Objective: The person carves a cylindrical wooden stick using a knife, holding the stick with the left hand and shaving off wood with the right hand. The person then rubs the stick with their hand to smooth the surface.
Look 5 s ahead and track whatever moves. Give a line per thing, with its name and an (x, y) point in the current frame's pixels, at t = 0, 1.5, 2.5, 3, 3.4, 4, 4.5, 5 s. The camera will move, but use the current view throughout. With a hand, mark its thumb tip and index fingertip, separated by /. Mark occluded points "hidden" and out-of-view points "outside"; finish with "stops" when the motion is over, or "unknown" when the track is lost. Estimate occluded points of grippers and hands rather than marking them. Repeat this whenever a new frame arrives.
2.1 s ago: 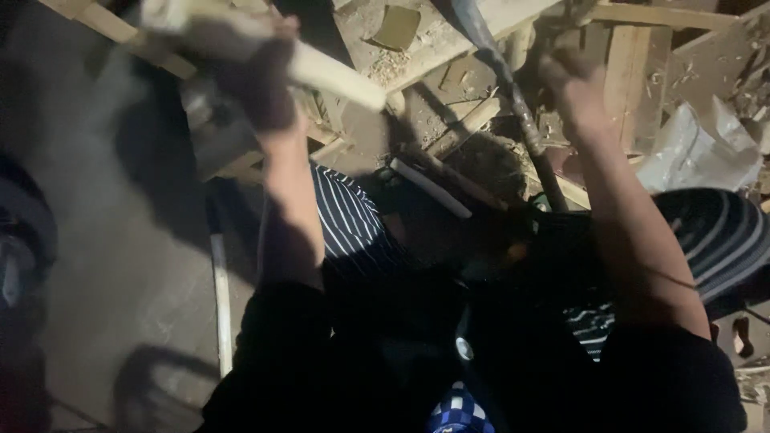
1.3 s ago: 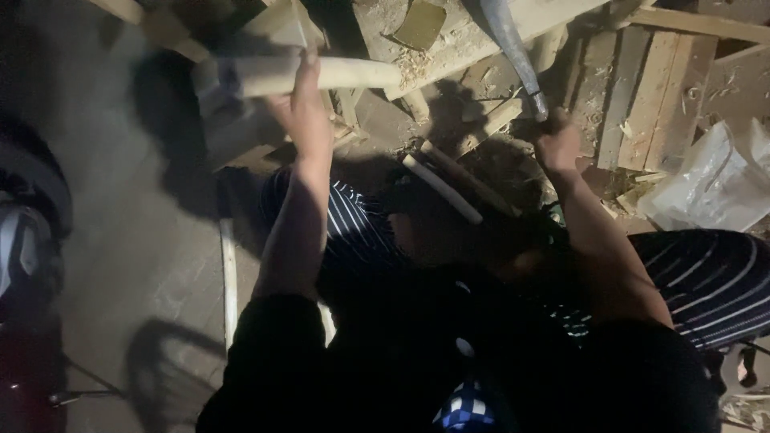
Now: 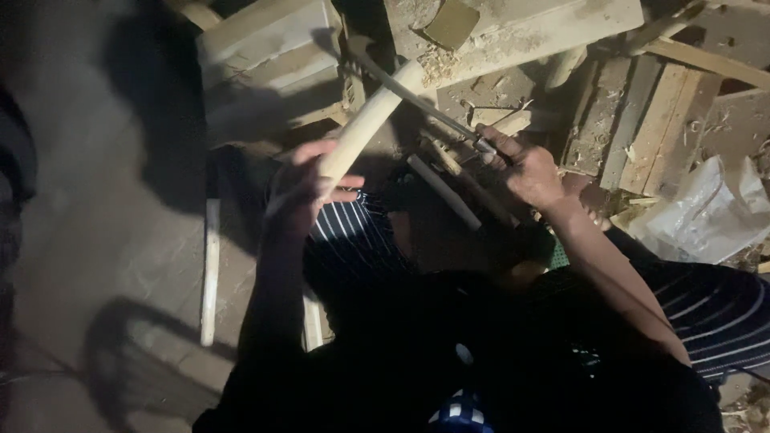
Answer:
long-handled curved knife: (491, 152) (471, 150) (483, 142) (473, 142) (476, 135) (477, 142) (489, 123) (485, 127)
left hand: (321, 183)/(334, 143) (338, 183)/(340, 144) (341, 180)/(343, 141) (339, 182)/(338, 147) stops
right hand: (485, 159)/(482, 131) (460, 163)/(464, 140) (478, 143)/(477, 120) (469, 143)/(465, 118) (472, 140)/(467, 117) (472, 137)/(465, 114) (476, 129)/(472, 107) (479, 128)/(480, 103)

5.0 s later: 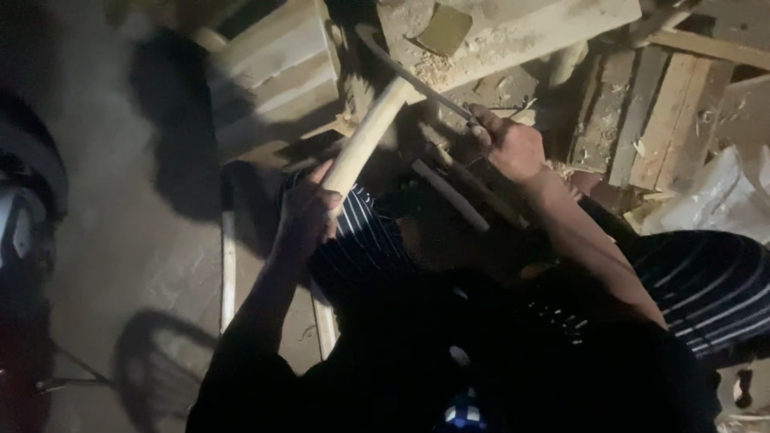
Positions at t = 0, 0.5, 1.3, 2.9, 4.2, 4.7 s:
long-handled curved knife: (484, 130) (462, 170) (480, 142) (466, 165) (484, 148) (499, 132)
left hand: (336, 197)/(338, 162) (343, 202)/(340, 164) (345, 202)/(341, 163) (347, 204)/(340, 163) (357, 207)/(344, 169) (357, 208)/(347, 168)
right hand: (478, 131)/(477, 106) (455, 170)/(442, 144) (471, 151)/(476, 136) (473, 169)/(452, 142) (468, 164)/(461, 141) (481, 139)/(482, 121)

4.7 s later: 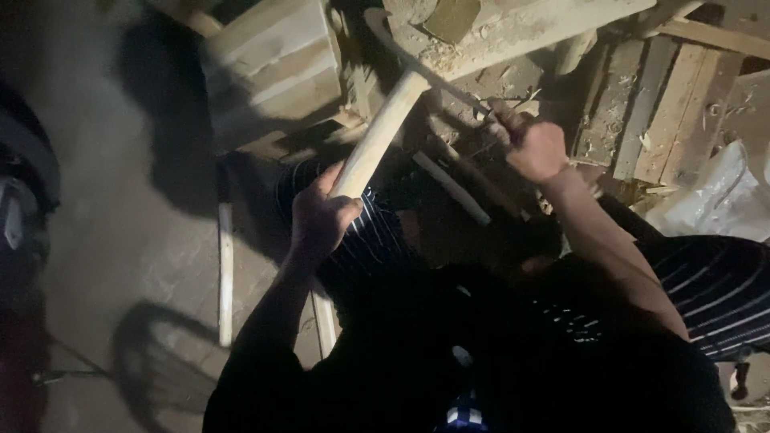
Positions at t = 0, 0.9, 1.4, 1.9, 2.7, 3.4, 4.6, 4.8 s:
pale wooden stick: (377, 135) (374, 128) (370, 112) (362, 109) (363, 112) (378, 121) (365, 122) (365, 123)
long-handled curved knife: (503, 123) (525, 121) (545, 107) (554, 108) (554, 108) (550, 124) (467, 175) (466, 176)
left hand: (357, 202)/(346, 161) (348, 188)/(334, 161) (332, 156)/(315, 144) (323, 152)/(294, 137) (329, 150)/(299, 135) (354, 165)/(331, 142) (342, 167)/(314, 150) (343, 169)/(310, 155)
right hand: (483, 129)/(485, 111) (511, 122)/(527, 102) (529, 118)/(551, 95) (510, 355)/(507, 335) (540, 115)/(536, 83) (531, 128)/(542, 112) (461, 174)/(455, 148) (460, 177)/(461, 149)

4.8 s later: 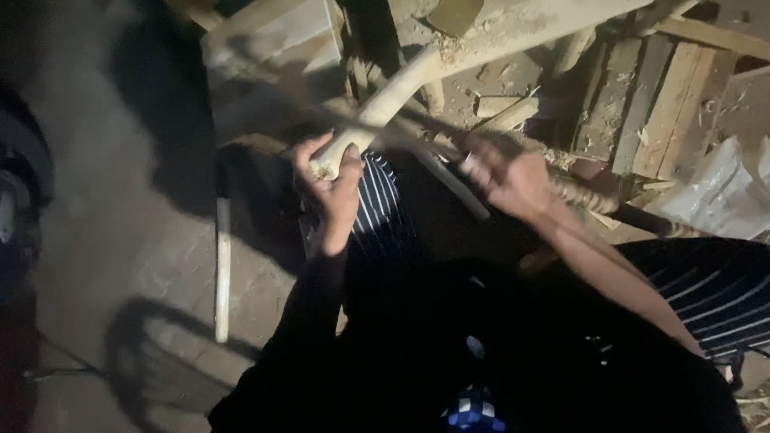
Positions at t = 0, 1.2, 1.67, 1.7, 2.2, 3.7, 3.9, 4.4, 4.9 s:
pale wooden stick: (377, 112) (378, 108) (380, 116) (383, 119) (383, 113) (388, 119) stops
long-handled curved knife: (479, 161) (488, 151) (506, 140) (517, 135) (491, 148) (510, 131) (493, 150) (494, 150) (515, 132)
left hand: (353, 158)/(322, 142) (356, 153)/(328, 140) (358, 158)/(328, 147) (359, 158)/(329, 146) (361, 155)/(332, 140) (369, 164)/(339, 150) stops
right hand: (468, 169)/(469, 142) (477, 160)/(477, 138) (499, 142)/(499, 118) (500, 141)/(501, 117) (470, 153)/(477, 135) (500, 142)/(497, 118) (483, 153)/(483, 129) (481, 154)/(481, 127) (494, 133)/(500, 110)

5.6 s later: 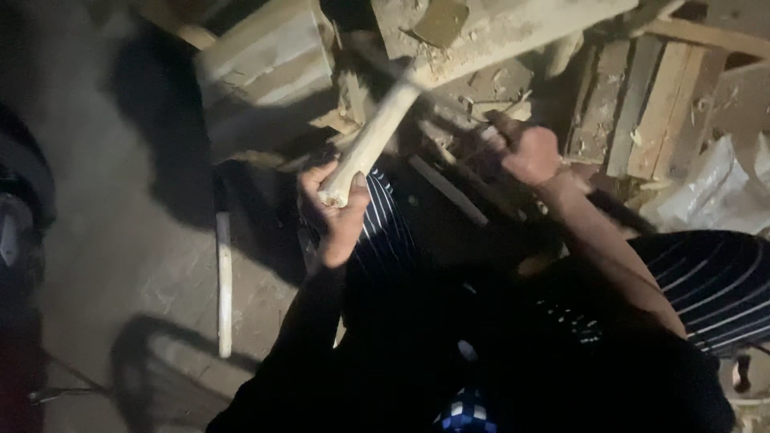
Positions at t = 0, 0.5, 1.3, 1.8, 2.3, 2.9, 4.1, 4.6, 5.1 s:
long-handled curved knife: (493, 137) (488, 123) (476, 135) (466, 161) (476, 147) (466, 166) (474, 155) (470, 160) (472, 140)
left hand: (358, 178)/(329, 166) (360, 180)/(330, 168) (353, 191)/(331, 178) (354, 194)/(328, 178) (355, 191)/(330, 178) (356, 191)/(328, 176) (360, 198)/(335, 180) (360, 194)/(335, 179) (356, 193)/(331, 177)
right hand: (488, 141)/(486, 119) (479, 126)/(483, 109) (468, 137)/(468, 116) (455, 162)/(455, 141) (462, 150)/(460, 126) (458, 160)/(454, 136) (462, 156)/(462, 130) (462, 162)/(462, 136) (459, 142)/(463, 115)

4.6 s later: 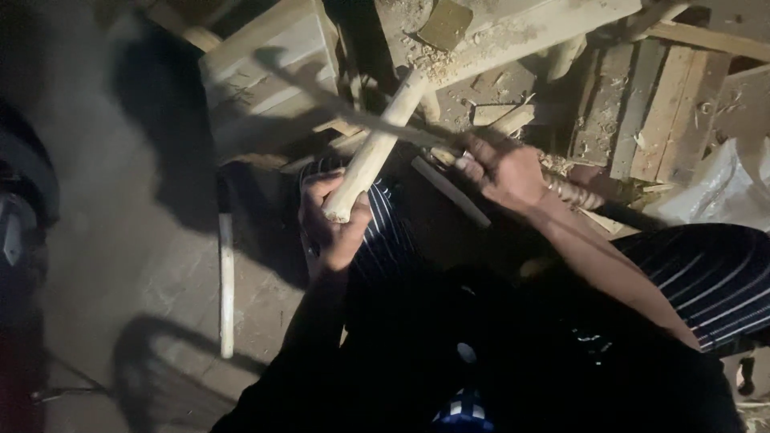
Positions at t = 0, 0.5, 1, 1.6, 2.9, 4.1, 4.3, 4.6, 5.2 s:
long-handled curved knife: (472, 160) (474, 140) (488, 130) (477, 140) (471, 174) (490, 137) (475, 159) (481, 137) (490, 135)
right hand: (464, 162)/(464, 136) (461, 142)/(465, 115) (476, 126)/(479, 108) (469, 139)/(474, 118) (467, 165)/(462, 149) (484, 141)/(489, 118) (469, 162)/(471, 136) (473, 142)/(478, 119) (480, 139)/(478, 119)

